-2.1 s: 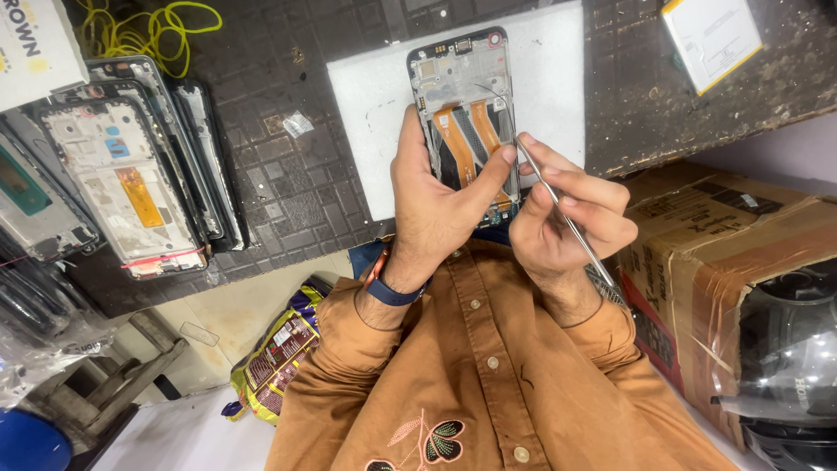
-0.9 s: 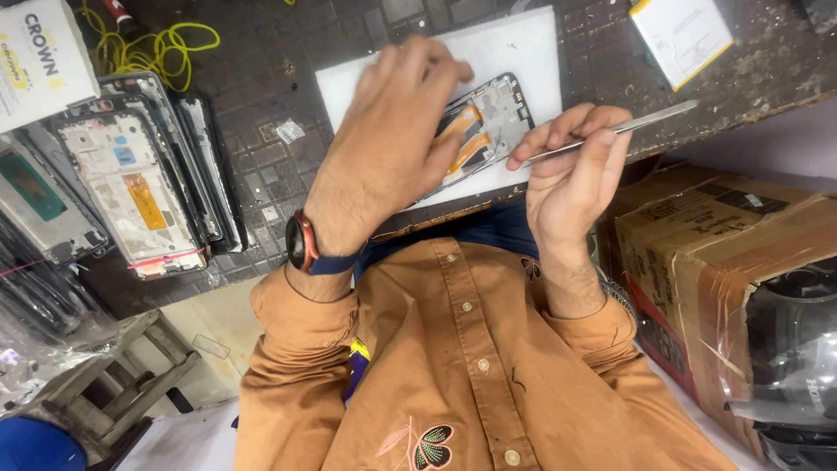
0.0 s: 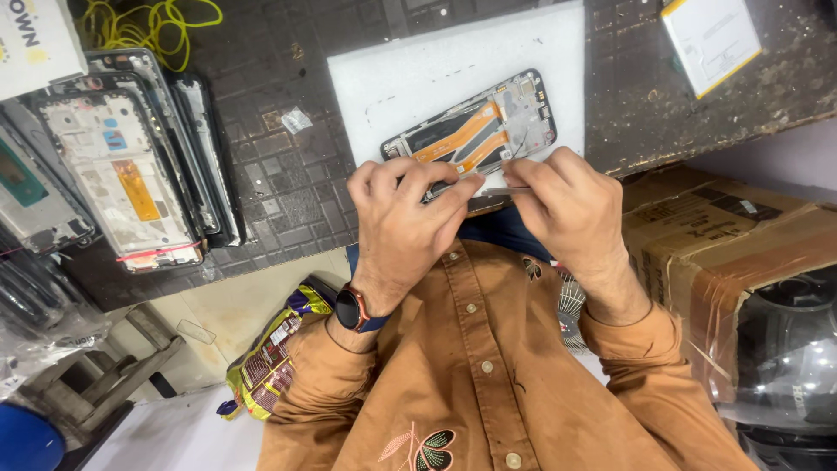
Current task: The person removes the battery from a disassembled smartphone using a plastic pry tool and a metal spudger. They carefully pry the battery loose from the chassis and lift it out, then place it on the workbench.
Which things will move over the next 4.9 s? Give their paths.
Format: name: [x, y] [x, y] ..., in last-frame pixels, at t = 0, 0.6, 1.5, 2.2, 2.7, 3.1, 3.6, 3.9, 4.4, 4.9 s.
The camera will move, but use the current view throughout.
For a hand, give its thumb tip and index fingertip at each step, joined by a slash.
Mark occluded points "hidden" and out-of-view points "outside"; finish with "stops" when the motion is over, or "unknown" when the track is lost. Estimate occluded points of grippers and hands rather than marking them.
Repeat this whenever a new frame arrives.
open smartphone chassis with orange flex cables: [469, 136] [467, 137] [464, 134] [467, 138] [472, 137] [477, 141] [478, 136] [450, 99] [442, 106] [440, 101]
metal tweezers: [513, 191] [546, 145] [540, 156] [522, 188] [582, 127] [625, 83] [627, 81] [620, 84] [613, 87] [584, 45]
left hand: [462, 195]/[477, 181] [462, 195]/[476, 181] [463, 192]/[477, 172] [451, 196]/[450, 159] [467, 203]/[430, 126] [471, 191]/[451, 97] [472, 126]/[452, 112] [415, 95]/[419, 91] [419, 125]/[417, 95] [403, 125]/[412, 98]
right hand: [507, 176]/[510, 157] [529, 154]/[534, 117] [531, 154]/[536, 145] [504, 184]/[510, 183] [571, 118]/[572, 112] [617, 90]/[587, 95] [608, 97]/[586, 89] [596, 103]/[585, 89] [579, 96]/[580, 79] [586, 70]/[600, 44]

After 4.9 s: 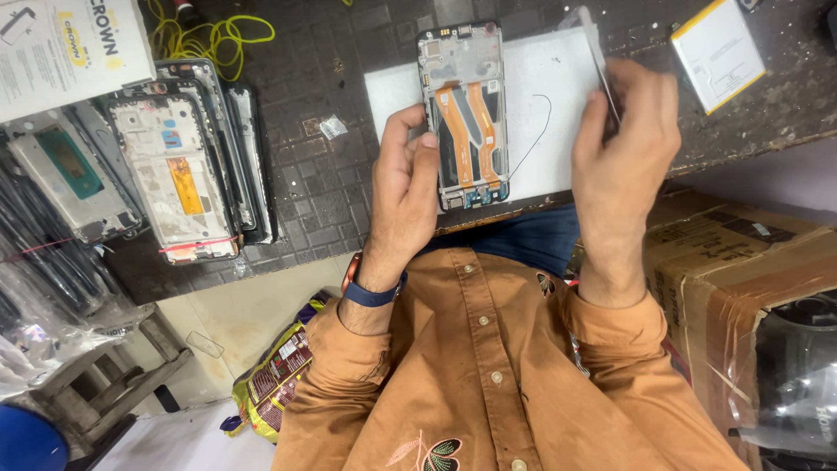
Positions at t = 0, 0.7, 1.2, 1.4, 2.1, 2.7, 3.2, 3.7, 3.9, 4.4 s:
open smartphone chassis with orange flex cables: [464, 118] [492, 131] [480, 140] [474, 139] [484, 143] [464, 123] [481, 135] [475, 145] [469, 145] [465, 134]
left hand: [429, 138]/[438, 114] [466, 172]/[463, 140] [432, 101]/[520, 97] [426, 101]/[511, 98] [432, 106]/[513, 101] [404, 83]/[494, 50] [425, 91]/[512, 76] [415, 88]/[498, 69] [408, 81]/[493, 68] [396, 80]/[493, 74]
right hand: [599, 94]/[613, 71] [521, 117]/[540, 123] [509, 128]/[524, 135] [509, 132]/[523, 144] [507, 143]/[521, 157] [488, 172]/[518, 166] [501, 128]/[523, 123] [493, 142]/[511, 150] [477, 159]/[496, 161] [486, 163]/[508, 162]

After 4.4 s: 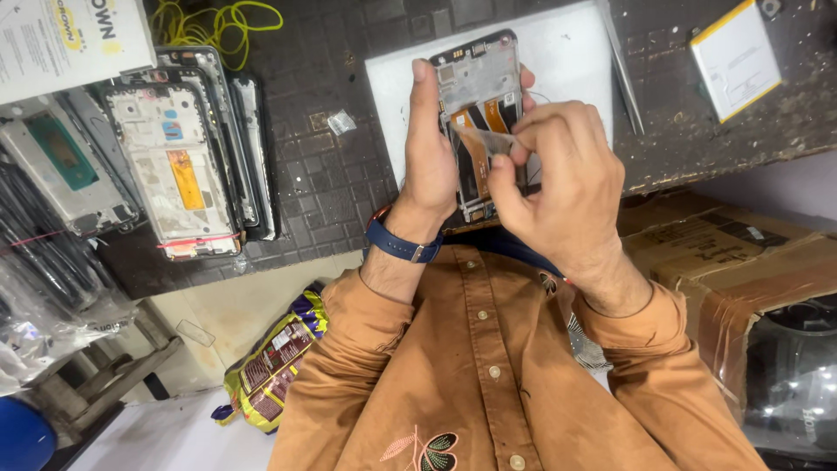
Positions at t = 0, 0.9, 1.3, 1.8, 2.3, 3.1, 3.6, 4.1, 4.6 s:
open smartphone chassis with orange flex cables: [481, 128] [494, 136] [492, 136] [490, 135] [489, 135] [503, 134] [498, 141] [488, 134] [489, 118]
left hand: [413, 68]/[513, 65] [431, 72]/[532, 83] [435, 66]/[533, 83] [426, 60]/[526, 78] [427, 62]/[526, 74] [441, 56]/[538, 70] [442, 59]/[535, 77] [430, 51]/[523, 64] [430, 36]/[524, 45]
right hand: [503, 159]/[527, 159] [475, 156]/[475, 149] [477, 156]/[475, 154] [479, 172]/[475, 171] [470, 180]/[489, 152] [484, 166]/[485, 148] [478, 169]/[479, 161] [474, 173]/[475, 171] [457, 176]/[470, 155]

